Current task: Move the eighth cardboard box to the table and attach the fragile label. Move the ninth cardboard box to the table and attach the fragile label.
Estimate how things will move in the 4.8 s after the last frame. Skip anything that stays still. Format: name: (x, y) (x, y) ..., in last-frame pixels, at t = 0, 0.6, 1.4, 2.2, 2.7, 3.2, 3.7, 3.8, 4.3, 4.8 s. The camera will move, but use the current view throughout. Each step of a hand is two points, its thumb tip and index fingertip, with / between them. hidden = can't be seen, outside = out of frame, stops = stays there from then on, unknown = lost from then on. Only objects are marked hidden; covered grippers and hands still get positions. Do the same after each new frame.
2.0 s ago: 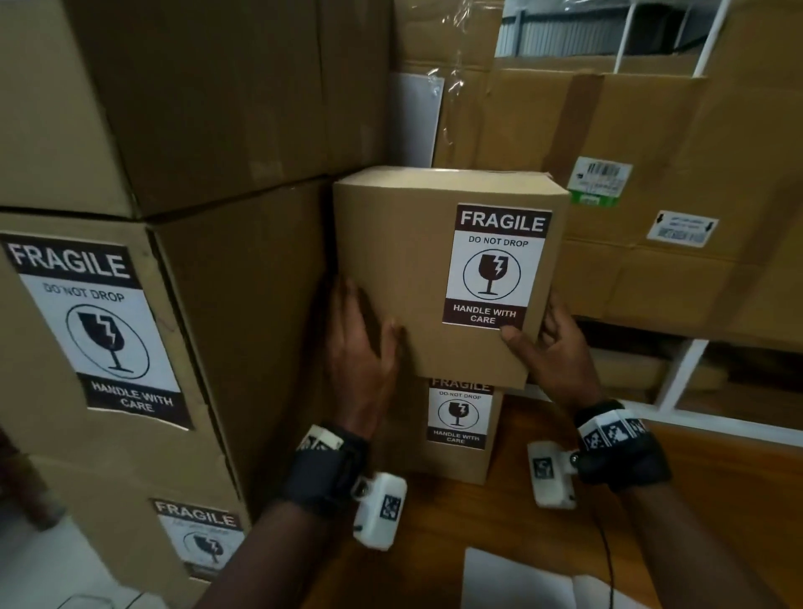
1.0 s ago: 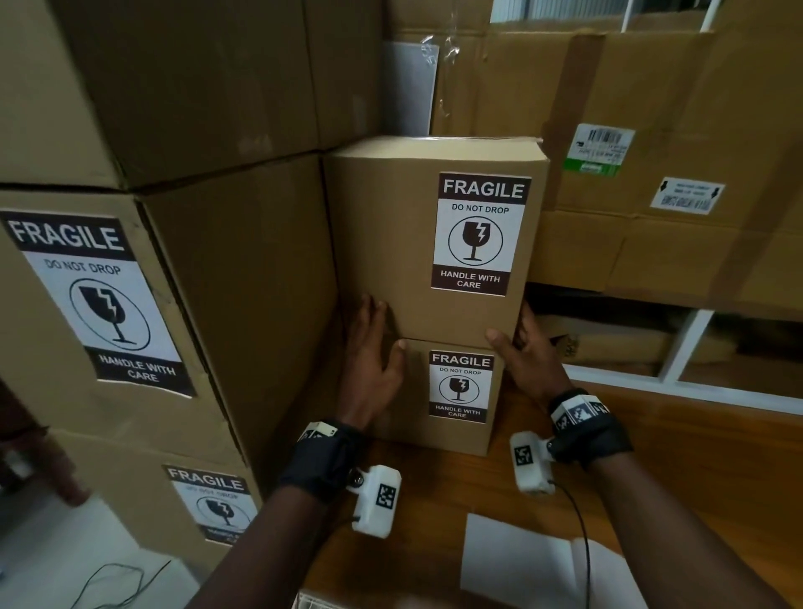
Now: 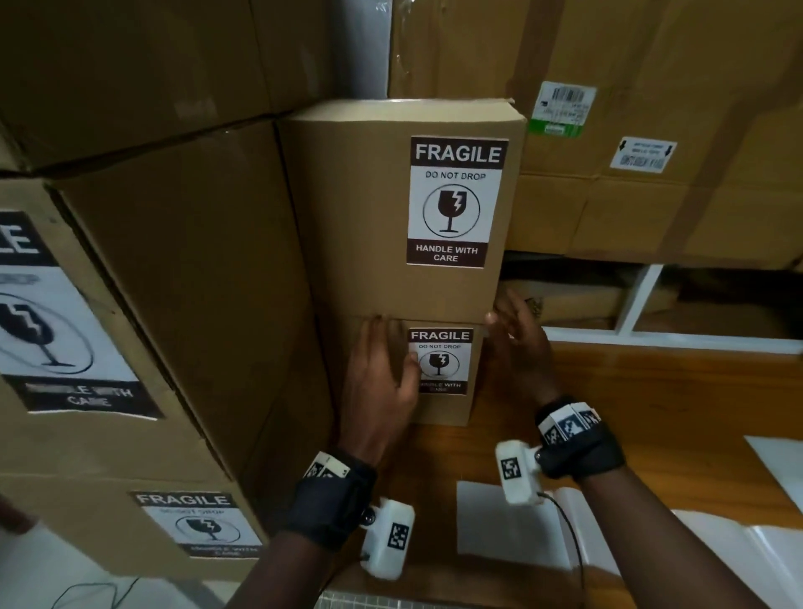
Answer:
plain brown cardboard box: hidden outside outside outside outside outside outside outside (724, 358) (690, 369)
left hand: (412, 352)/(383, 311) (731, 517)/(704, 469) outside outside outside outside outside outside (725, 426)/(683, 383) (651, 429)/(633, 397)
right hand: (484, 312)/(506, 288) outside outside outside outside outside outside outside outside (774, 445)/(788, 426)

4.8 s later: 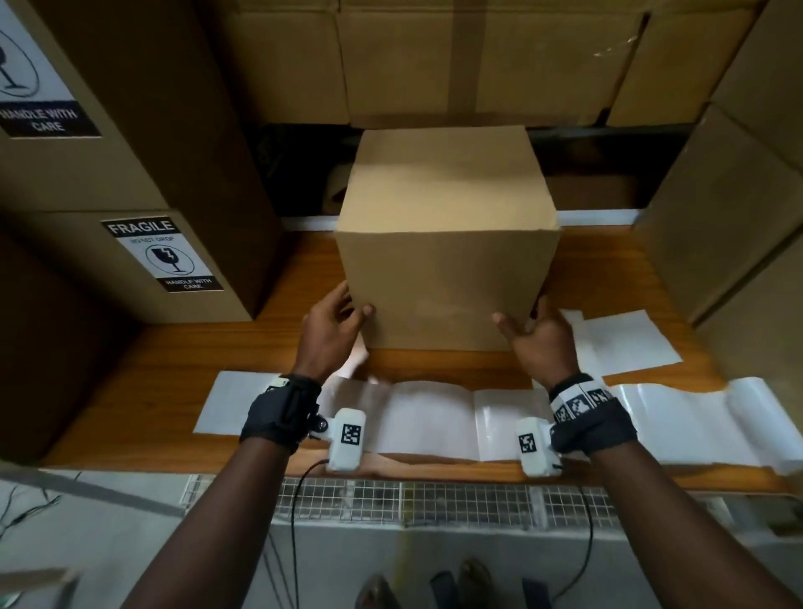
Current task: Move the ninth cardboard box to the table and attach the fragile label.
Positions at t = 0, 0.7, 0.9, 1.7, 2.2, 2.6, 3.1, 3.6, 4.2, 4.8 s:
long white label backing strip: (489, 423) (463, 418) (485, 421) (537, 423) (535, 422) (538, 423) (542, 426) (532, 420) (507, 420) (500, 420)
left hand: (368, 308)/(362, 278) (293, 413)/(286, 396) (324, 425)/(312, 398) (422, 437)/(384, 417) (413, 432)/(384, 415) (404, 429)/(384, 414) (369, 414)/(372, 425) (346, 405)/(351, 428) (216, 400)/(230, 406) (291, 414)/(289, 396)
right hand: (495, 314)/(526, 295) (418, 428)/(439, 408) (449, 427)/(472, 407) (500, 401)/(519, 391) (425, 405)/(416, 405) (428, 407)/(419, 402) (404, 413)/(404, 396) (383, 388)/(374, 374) (334, 434)/(344, 392) (325, 439)/(346, 388)

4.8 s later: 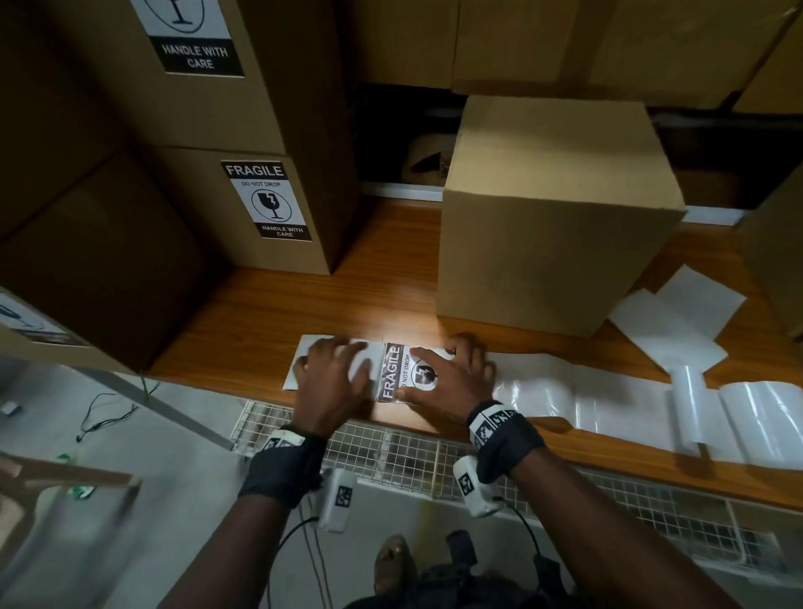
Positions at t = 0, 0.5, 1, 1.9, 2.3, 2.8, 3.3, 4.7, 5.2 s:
fragile label sticker: (422, 375) (422, 375) (416, 380) (411, 380) (416, 380) (425, 378) (488, 353) (608, 314) (626, 287)
long white label backing strip: (580, 398) (583, 399) (582, 397) (583, 400) (585, 399) (599, 404) (565, 392) (574, 398) (574, 398)
left hand: (367, 363)/(364, 347) (391, 385)/(393, 357) (393, 384)/(373, 345) (375, 375)/(373, 345) (374, 376)/(373, 344) (376, 376)/(373, 344) (377, 377)/(373, 345) (564, 263)/(561, 261) (576, 235)/(556, 238)
right hand: (396, 392)/(416, 349) (414, 359)/(416, 344) (397, 350)/(384, 339) (399, 350)/(394, 351) (405, 346)/(403, 347) (431, 336)/(424, 332) (497, 298)/(493, 291) (648, 270)/(661, 257) (652, 239)/(662, 239)

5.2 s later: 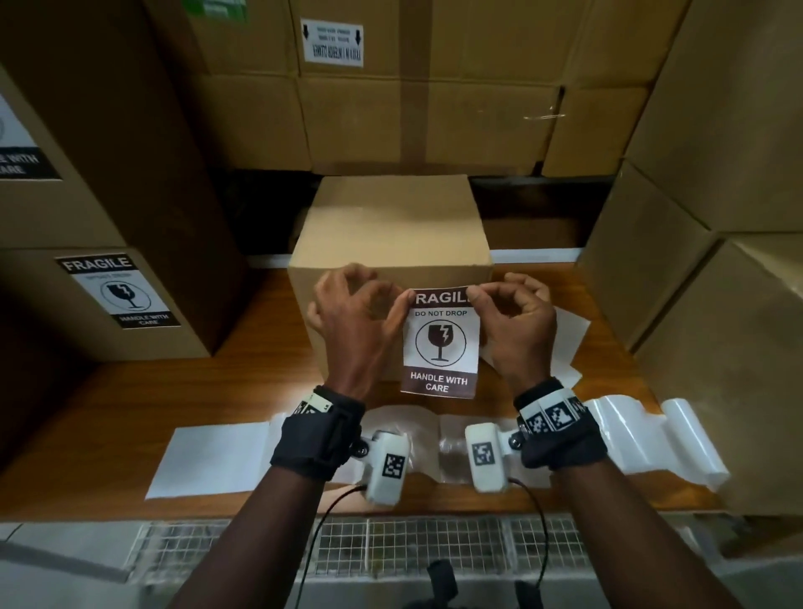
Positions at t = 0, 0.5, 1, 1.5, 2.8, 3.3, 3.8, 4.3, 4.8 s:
fragile label sticker: (440, 342) (441, 327) (437, 326) (439, 324) (439, 320) (440, 320) (437, 315) (437, 310) (438, 308)
left hand: (411, 295)/(397, 299) (411, 285)/(397, 297) (409, 281)/(396, 295) (409, 280)/(398, 294) (423, 270)/(375, 268) (424, 318)/(372, 257) (438, 302)/(375, 257) (421, 334)/(367, 252) (430, 303)/(375, 256)
right hand: (474, 291)/(482, 290) (471, 279)/(477, 284) (471, 280)/(477, 286) (471, 278)/(477, 284) (476, 271)/(482, 245) (464, 299)/(478, 247) (452, 324)/(476, 274) (465, 288)/(472, 271) (464, 316)/(478, 275)

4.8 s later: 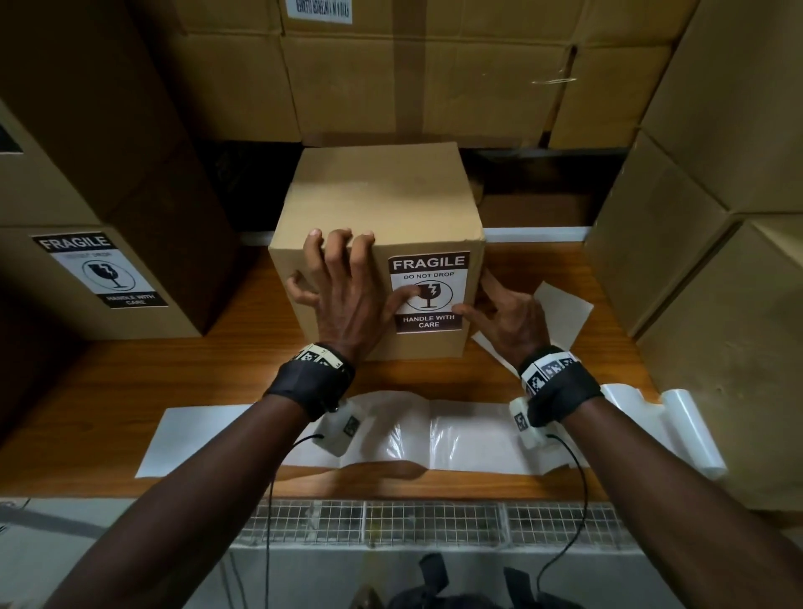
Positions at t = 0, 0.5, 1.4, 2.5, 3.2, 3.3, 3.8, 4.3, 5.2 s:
left hand: (420, 287)/(363, 237) (399, 319)/(351, 234) (397, 320)/(296, 276) (421, 317)/(304, 288) (403, 284)/(284, 244) (403, 269)/(286, 227) (411, 277)/(307, 218) (387, 246)/(343, 227) (341, 263)/(284, 212)
right hand: (458, 301)/(474, 257) (445, 299)/(479, 254) (439, 325)/(461, 306) (429, 317)/(449, 314) (449, 296)/(461, 279) (445, 291)/(457, 272) (439, 296)/(479, 224) (457, 243)/(468, 215) (471, 265)/(489, 221)

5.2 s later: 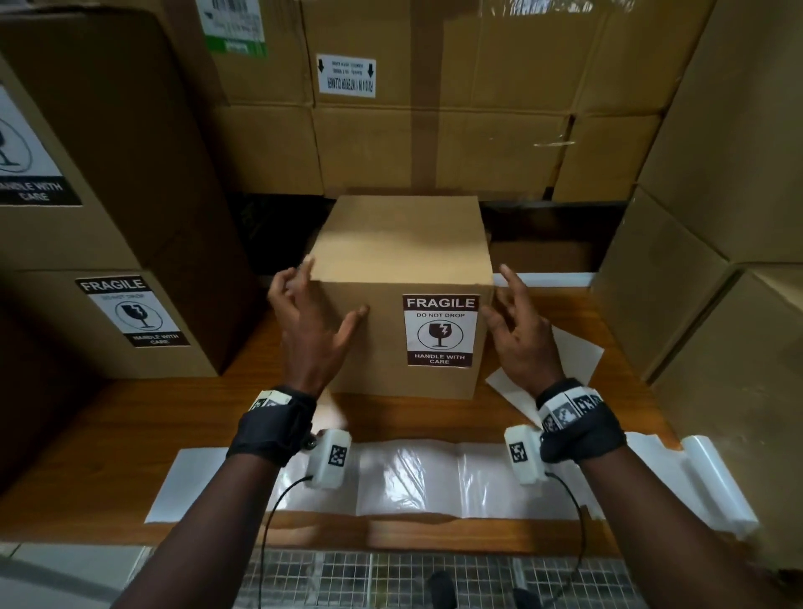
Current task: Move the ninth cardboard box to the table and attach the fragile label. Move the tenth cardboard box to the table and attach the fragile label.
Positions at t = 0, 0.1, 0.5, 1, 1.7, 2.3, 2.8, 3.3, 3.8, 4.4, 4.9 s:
plain brown cardboard box: (399, 295) (399, 295) (400, 296) (393, 276) (129, 8) outside outside outside outside outside outside
fragile label sticker: (440, 330) (440, 330) (441, 326) (428, 319) hidden hidden outside outside outside outside hidden
left hand: (361, 306)/(310, 259) (355, 316)/(288, 268) (351, 357)/(334, 328) (316, 339)/(305, 302) outside outside outside outside outside outside (162, 491)/(191, 447)
right hand: (485, 309)/(501, 268) (474, 331)/(493, 285) (464, 367)/(475, 350) (447, 361)/(465, 341) (186, 255)/outside outside outside outside outside (31, 221)/(58, 173) (277, 484)/(321, 447)

